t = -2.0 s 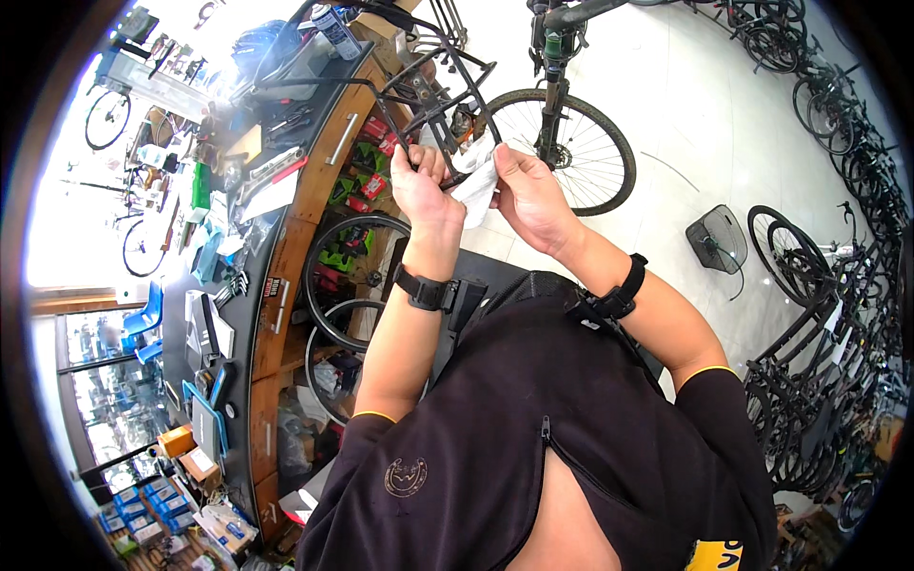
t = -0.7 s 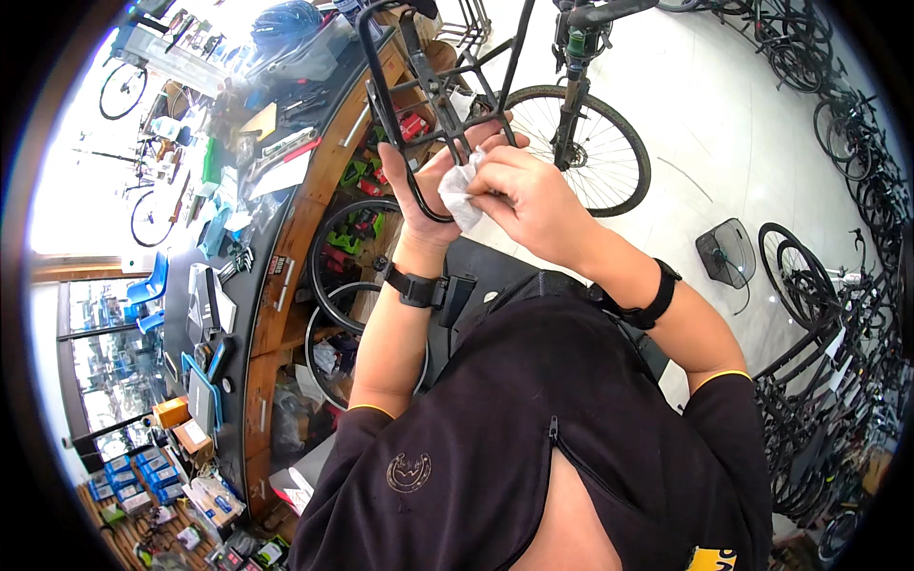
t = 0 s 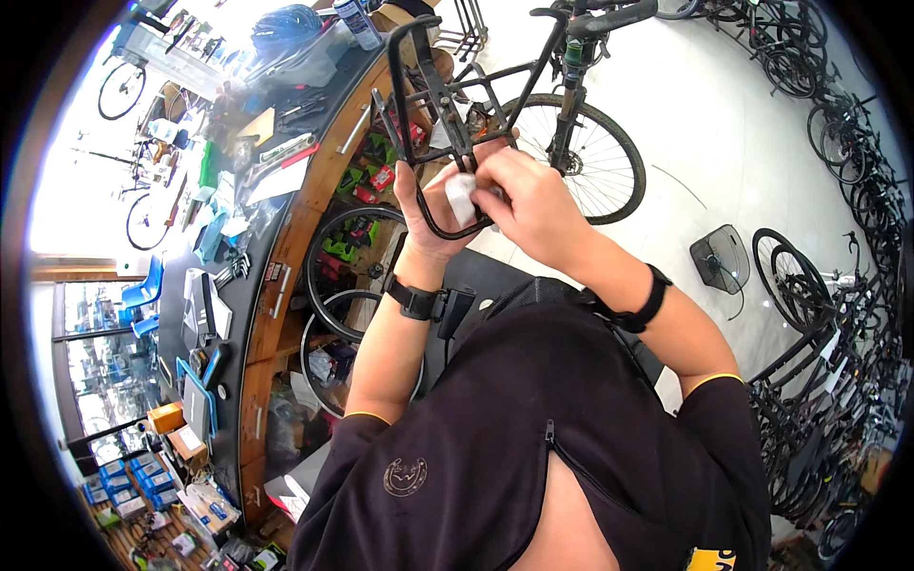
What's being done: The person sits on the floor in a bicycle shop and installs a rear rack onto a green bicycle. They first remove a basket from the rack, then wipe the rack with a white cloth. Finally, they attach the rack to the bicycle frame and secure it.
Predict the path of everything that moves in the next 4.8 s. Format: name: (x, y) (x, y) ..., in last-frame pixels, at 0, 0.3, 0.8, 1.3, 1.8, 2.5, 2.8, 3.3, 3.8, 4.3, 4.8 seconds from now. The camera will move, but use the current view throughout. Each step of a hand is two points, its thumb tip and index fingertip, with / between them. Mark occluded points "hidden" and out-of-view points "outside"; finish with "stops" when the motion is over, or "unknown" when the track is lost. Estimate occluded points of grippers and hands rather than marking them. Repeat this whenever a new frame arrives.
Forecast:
black metal bicycle rack: (451, 121) (472, 120) (488, 124) (497, 146) (484, 137) (556, 145) (606, 133) (678, 149) (679, 134) (667, 125) (654, 141)
white cloth: (461, 197) (454, 139) (482, 143) (455, 85) (516, 71) (623, 163) (660, 163) (694, 166) (706, 151) (694, 130) (681, 139)
left hand: (377, 166)/(490, 141) (414, 159)/(506, 142) (404, 173)/(499, 155) (471, 196)/(540, 168) (467, 182)/(522, 160) (509, 159)/(514, 166) (566, 144)/(570, 165) (673, 175)/(665, 187) (674, 152)/(674, 160) (571, 144)/(568, 153) (563, 144)/(569, 148)
right hand: (479, 191)/(486, 180) (482, 137)/(480, 126) (506, 158)/(503, 146) (492, 95)/(484, 82) (527, 95)/(514, 84) (605, 150)/(592, 147) (645, 152)/(629, 155) (695, 171)/(696, 183) (703, 148)/(701, 160) (693, 128)/(693, 139) (681, 137)/(683, 147)

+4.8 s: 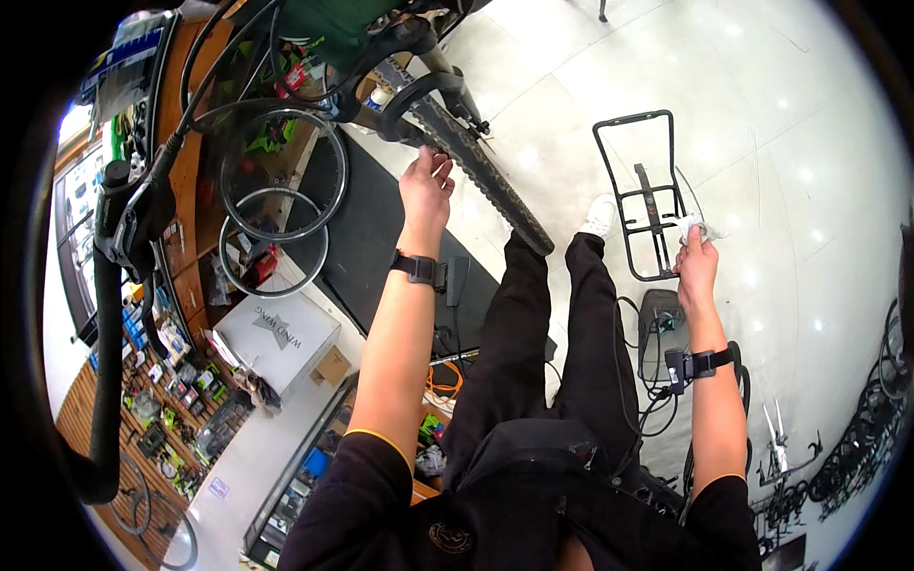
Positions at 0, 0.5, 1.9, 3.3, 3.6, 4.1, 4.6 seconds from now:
black metal bicycle rack: (643, 193) (632, 208) (651, 231) (640, 235) (641, 235) (647, 226) (638, 181)
white cloth: (693, 228) (673, 240) (682, 258) (679, 264) (689, 268) (694, 265) (650, 178)
left hand: (425, 153)/(438, 157) (455, 158)/(459, 163) (436, 145)/(449, 148) (443, 151)/(457, 150) (438, 166)/(444, 162) (466, 235)/(470, 235) (438, 353)/(434, 357)
right hand: (696, 226)/(683, 243) (678, 245)/(670, 260) (686, 260)/(672, 272) (678, 264)/(663, 277) (693, 269)/(673, 277) (693, 265)/(677, 271) (648, 181)/(646, 192)

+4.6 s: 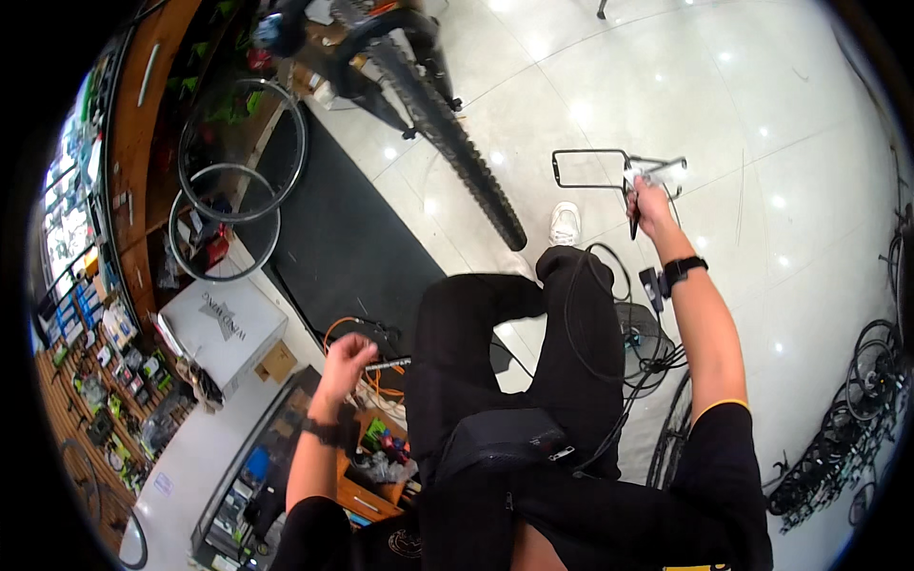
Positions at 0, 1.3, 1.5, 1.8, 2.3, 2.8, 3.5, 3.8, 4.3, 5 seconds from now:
black metal bicycle rack: (626, 174) (602, 141) stops
white cloth: (637, 174) (614, 115) (569, 137) (530, 160) stops
left hand: (380, 350)/(375, 354) (386, 186)/(388, 180) (396, 145)/(399, 136) (409, 121)/(413, 109) (418, 101)/(421, 97) (425, 93)/(427, 74) (427, 91)/(431, 73) (414, 116)/(416, 108) (398, 138)/(396, 136) (428, 173)/(430, 165)
right hand: (637, 174)/(633, 186) (606, 118)/(606, 113) (559, 137)/(562, 134) (541, 154)/(545, 152) (587, 142)/(588, 140) (599, 162)/(602, 161) (634, 196)/(639, 197) (610, 179)/(615, 181) (600, 161)/(602, 159) (593, 161)/(594, 159)

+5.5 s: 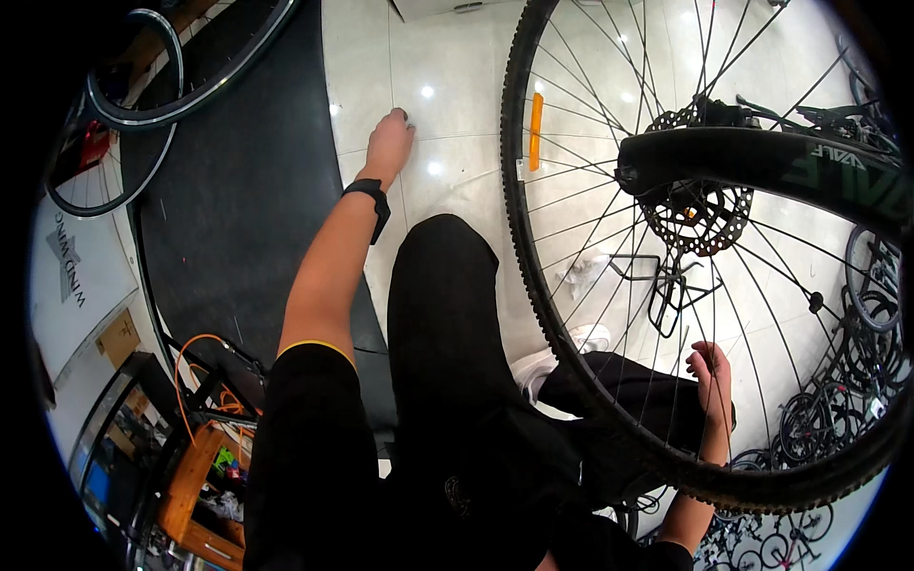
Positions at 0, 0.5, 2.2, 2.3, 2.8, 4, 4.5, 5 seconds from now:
left hand: (408, 129)/(404, 120) (397, 134)/(396, 130) (329, 335)/(328, 322) (329, 336)/(327, 324) (322, 331)/(320, 318) (343, 308)/(345, 301) (349, 294)/(349, 290) (346, 303)/(347, 296)

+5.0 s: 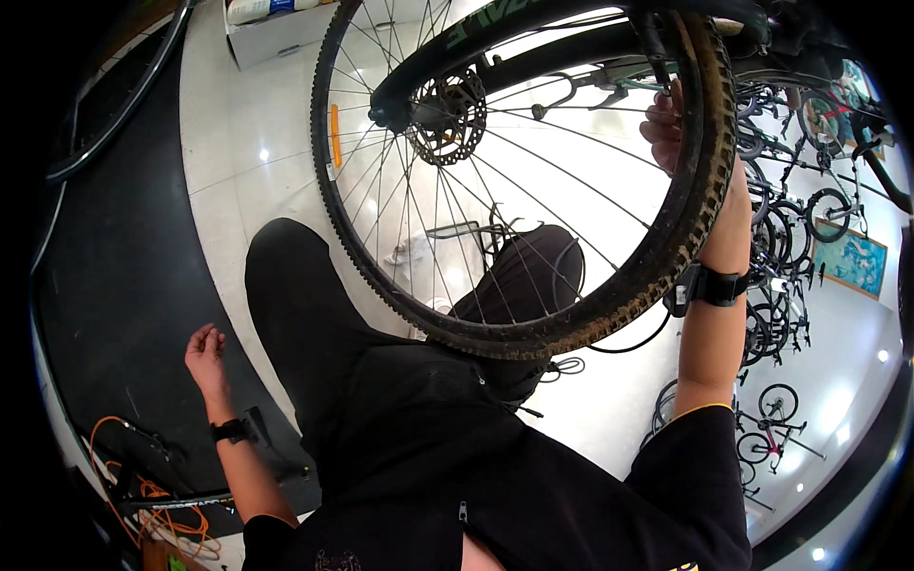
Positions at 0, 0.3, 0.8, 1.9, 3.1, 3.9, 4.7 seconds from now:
left hand: (211, 330)/(211, 325) (207, 329)/(206, 324) (206, 332)/(207, 326) (206, 336)/(205, 330) (203, 329)/(203, 324) (203, 333)/(204, 327) (204, 288)/(207, 287)
right hand: (687, 99)/(657, 100) (685, 93)/(659, 103) (691, 102)/(664, 103) (681, 94)/(653, 97) (691, 92)/(655, 97) (683, 104)/(661, 110) (629, 231)/(620, 232)

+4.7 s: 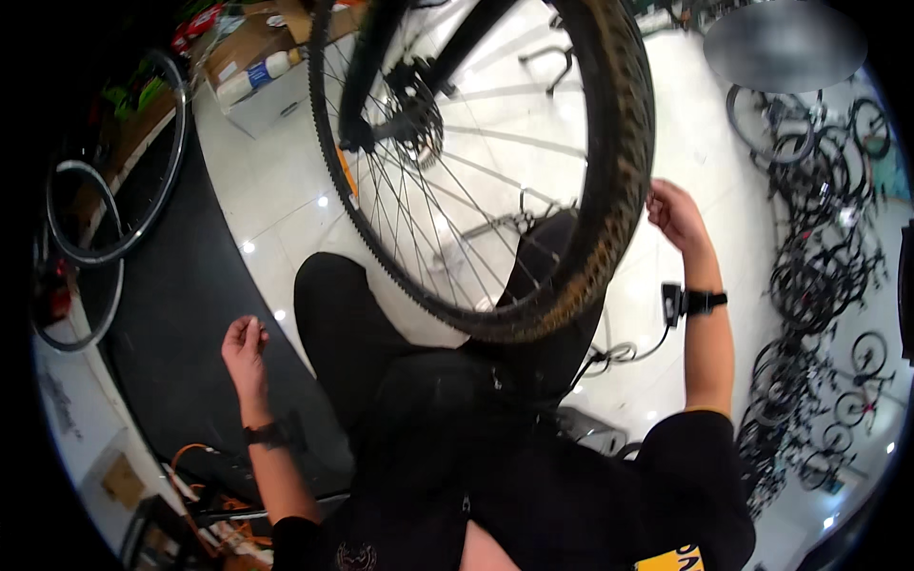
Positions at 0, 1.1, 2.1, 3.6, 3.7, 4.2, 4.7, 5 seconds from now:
black metal bicycle rack: (514, 221) (654, 189) (817, 359) (838, 236) (814, 222) (143, 262) (140, 224) (147, 221)
left hand: (252, 320)/(256, 320) (332, 317)/(335, 287) (756, 416)/(717, 413) (760, 278)/(703, 349) (726, 302)/(657, 383) (211, 465)/(272, 465) (174, 385)/(230, 406) (175, 372)/(232, 395)
right hand: (651, 184)/(643, 187) (656, 207)/(648, 209) (800, 329)/(790, 377) (767, 66)/(736, 82) (719, 20)/(689, 32) outside outside outside

